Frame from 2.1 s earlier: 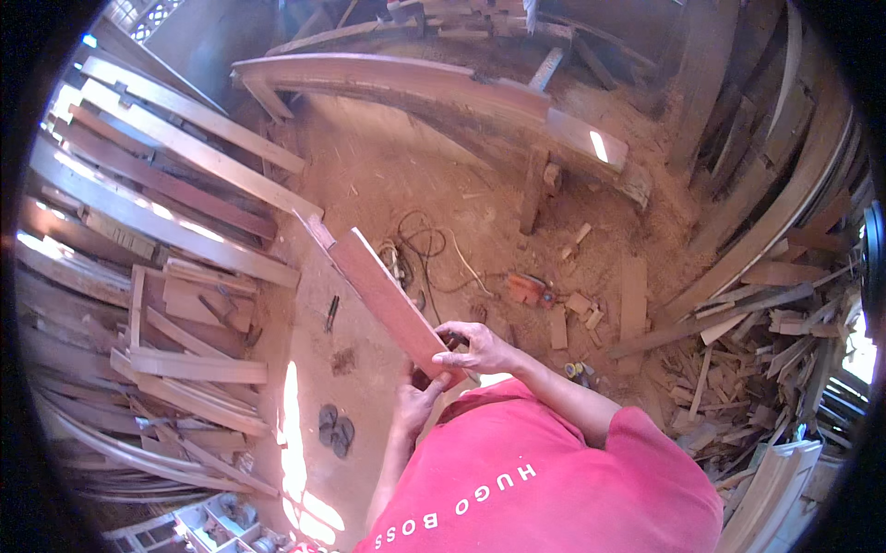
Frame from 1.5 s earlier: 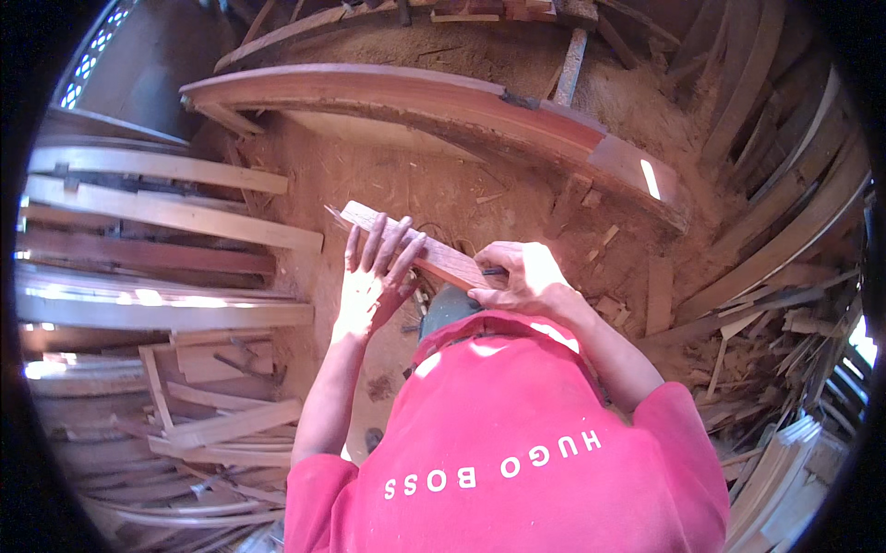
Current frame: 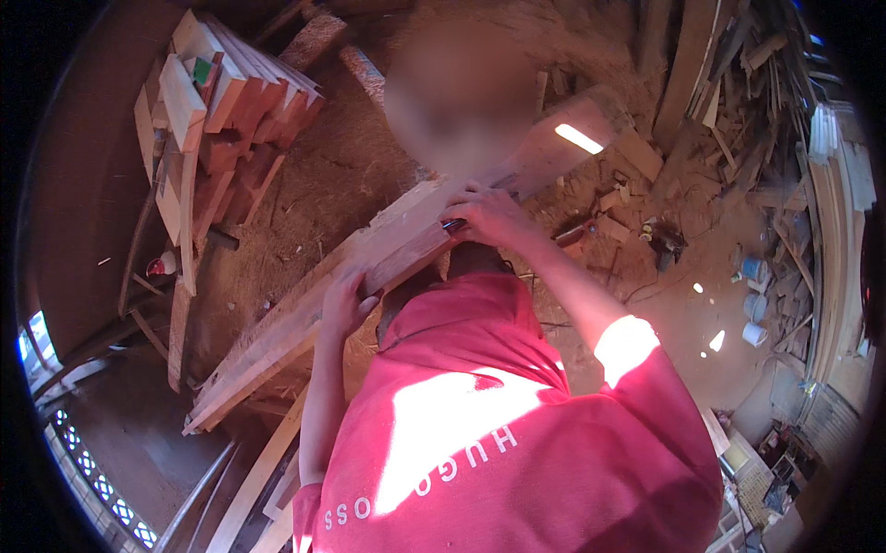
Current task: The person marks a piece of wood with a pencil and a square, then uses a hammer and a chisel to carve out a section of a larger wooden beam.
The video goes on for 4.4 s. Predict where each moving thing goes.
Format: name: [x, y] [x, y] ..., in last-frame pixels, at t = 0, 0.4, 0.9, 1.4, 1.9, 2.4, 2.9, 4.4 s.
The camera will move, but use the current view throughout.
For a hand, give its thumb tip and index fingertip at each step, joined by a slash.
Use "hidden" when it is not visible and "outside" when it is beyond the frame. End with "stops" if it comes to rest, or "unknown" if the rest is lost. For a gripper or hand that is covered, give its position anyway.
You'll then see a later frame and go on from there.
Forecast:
short reddish wooden plank: [432, 241] [431, 241] [423, 241] [425, 239] [426, 237] [422, 239] [432, 231] [410, 234]
dark pen: [453, 224] [446, 223] [443, 226] [444, 227] [442, 228] [440, 227] [514, 188] [469, 194]
left hand: [379, 293]/[367, 275] [377, 295]/[366, 265] [377, 288]/[365, 262] [372, 290]/[361, 271] [372, 293]/[358, 276] [372, 291]/[360, 269] [371, 287]/[361, 265] [375, 267]/[364, 233]
right hand: [460, 235]/[444, 216] [455, 235]/[444, 220] [456, 238]/[445, 221] [455, 236]/[442, 222] [454, 235]/[439, 224] [450, 237]/[441, 220] [497, 197]/[499, 179] [460, 228]/[462, 182]

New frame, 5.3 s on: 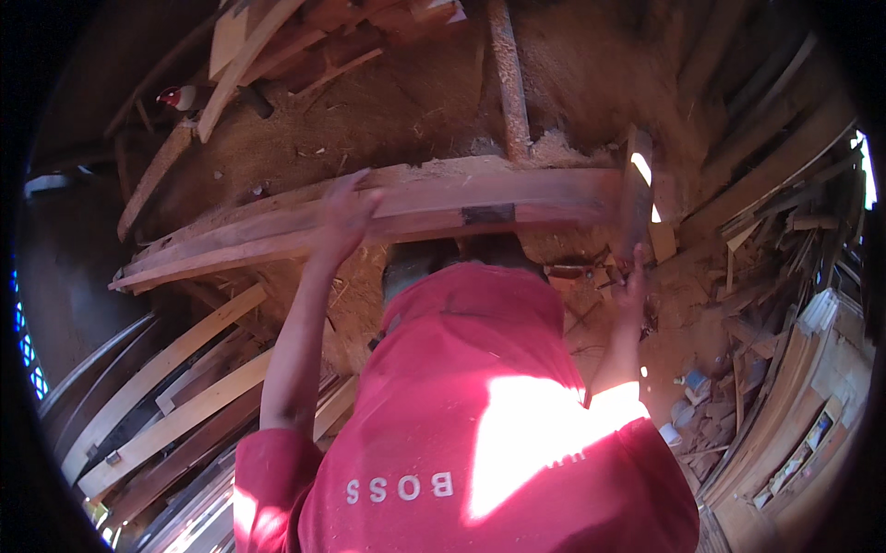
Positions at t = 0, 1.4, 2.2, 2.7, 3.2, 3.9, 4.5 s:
short reddish wooden plank: [635, 194] [622, 168] [625, 166] [625, 163] [626, 163] [628, 176] [625, 172]
long curved notched beam: [401, 207] [428, 202] [436, 200] [436, 201] [429, 204] [402, 210] [326, 218]
dark pen: hidden [597, 164] [601, 168] [600, 169] [600, 170] [600, 162] [614, 190]
left hand: [381, 193]/[369, 172] [346, 224]/[344, 222] [346, 222]/[343, 221] [344, 223]/[342, 221] [347, 221]/[344, 218] [356, 212]/[350, 210] [362, 205]/[354, 204]
right hand: [638, 245]/[630, 244] [589, 166]/[594, 149] [587, 172]/[594, 155] [583, 175]/[591, 158] [584, 175]/[590, 157] [585, 173]/[591, 154] [607, 175]/[618, 160]

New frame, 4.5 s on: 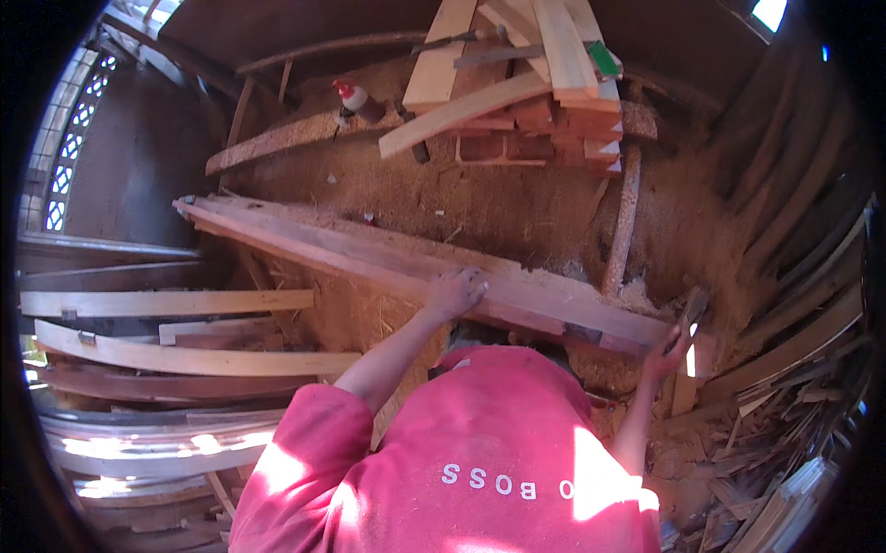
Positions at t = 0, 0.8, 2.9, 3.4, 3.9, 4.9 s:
long curved notched beam: [443, 276] [485, 285] stops
dark pen: [674, 341] [562, 434] hidden hidden outside [475, 74]
wooden-handled chisel: [460, 37] [460, 37] [426, 234] [468, 272] [446, 256] [325, 182]
left hand: [481, 282]/[472, 277] [396, 111]/[397, 112] [423, 237]/[414, 239] [458, 273]/[450, 264] [437, 264]/[433, 251] [336, 192]/[327, 202]
right hand: [673, 329]/[685, 319] [565, 422]/[574, 426] unknown

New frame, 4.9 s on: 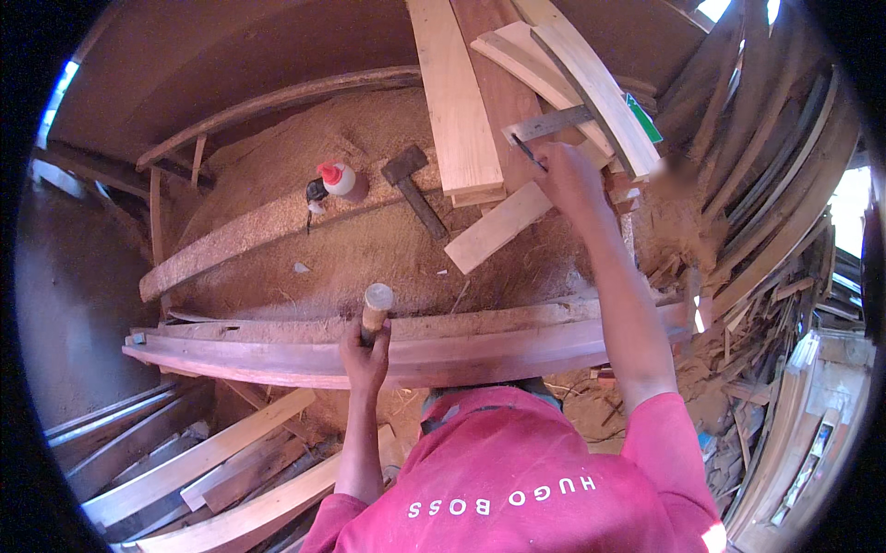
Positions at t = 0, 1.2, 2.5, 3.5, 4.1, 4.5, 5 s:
dark pen: [527, 151] [487, 146] hidden hidden hidden hidden hidden
wooden-handled chisel: [372, 318] [386, 289] [528, 353] [590, 429] [695, 344] [680, 331] [671, 328]
dark block-headed mallet: [413, 185] [413, 185] [377, 197] [631, 378] [670, 466] [672, 451] [676, 436]
left hand: [385, 322]/[373, 334] [390, 303]/[379, 304] [391, 220]/[399, 209] [586, 429]/[611, 419] [693, 356]/[692, 352] [681, 347]/[677, 343] [672, 343]/[667, 341]
right hand: [539, 169]/[540, 160] [491, 174]/[502, 160] [520, 348]/[521, 342] [608, 386]/[596, 378] [639, 458]/[644, 454] [638, 444]/[644, 442] [642, 432]/[642, 435]

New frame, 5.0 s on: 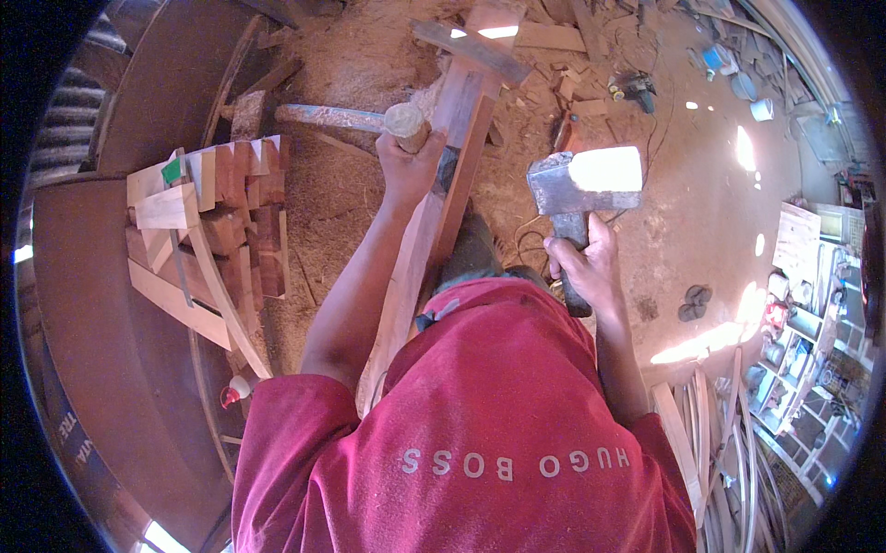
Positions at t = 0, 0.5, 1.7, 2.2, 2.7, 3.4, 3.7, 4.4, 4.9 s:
wooden-handled chisel: [410, 134] [410, 141] [407, 159] [399, 139] [402, 141] [402, 163] [351, 159] [409, 150] [412, 150]
dark block-headed mallet: [579, 200] [575, 205] [392, 71] [450, 19] outside [404, 104] [442, 49] [477, 61] [449, 30]
left hand: [440, 132]/[431, 142] [439, 136]/[431, 145] [433, 156]/[432, 158] [429, 130]/[426, 135] [426, 135]/[425, 140] [432, 148]/[418, 137] [368, 142]/[356, 137] [444, 143]/[439, 139] [440, 143]/[437, 141]
right hand: [549, 238]/[560, 233] [549, 244]/[557, 236] [454, 142]/[450, 110] [480, 107]/[491, 73] [470, 54]/[495, 45] [465, 160]/[458, 120] [488, 142]/[473, 108] [510, 154]/[498, 121] [494, 116]/[502, 62]

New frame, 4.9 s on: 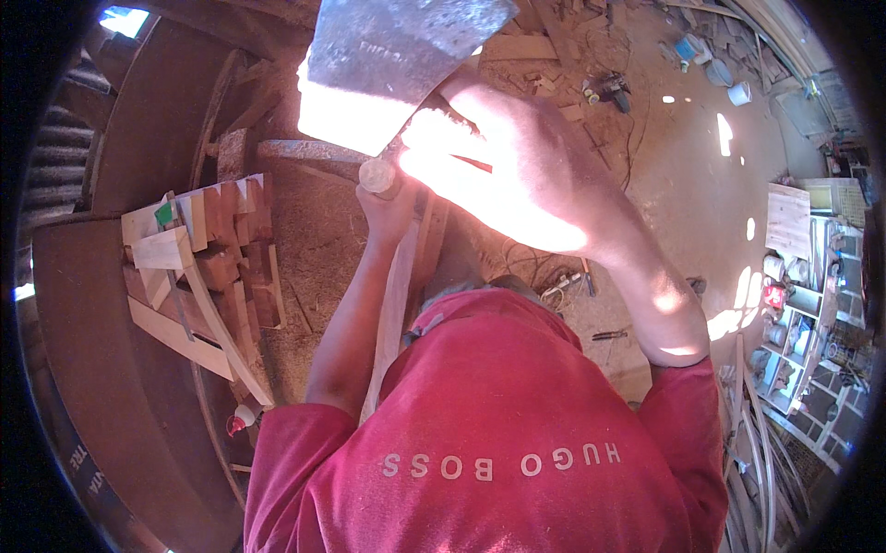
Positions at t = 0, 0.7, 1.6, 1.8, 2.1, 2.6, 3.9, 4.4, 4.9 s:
wooden-handled chisel: [381, 181] [388, 200] [340, 177] [365, 182] [370, 183] [372, 188] hidden [336, 194] [393, 292]
dark block-headed mallet: [395, 69] [376, 147] [455, 125] [452, 119] [418, 92] [342, 100] [305, 58] [503, 140] [604, 275]
left hand: [406, 172]/[404, 170] [419, 186]/[413, 175] [350, 159]/[345, 159] [392, 173]/[387, 168] [399, 176]/[393, 171] [398, 183]/[390, 171] [400, 188]/[392, 178] [333, 168]/[329, 171] [417, 296]/[395, 272]
right hand: [427, 157]/[432, 103] [422, 210]/[426, 182] [465, 198]/[473, 182] [466, 190]/[467, 179] [447, 183]/[440, 162] [406, 159]/[406, 131] [371, 165]/[362, 124] [503, 204]/[512, 178] [586, 283]/[592, 287]

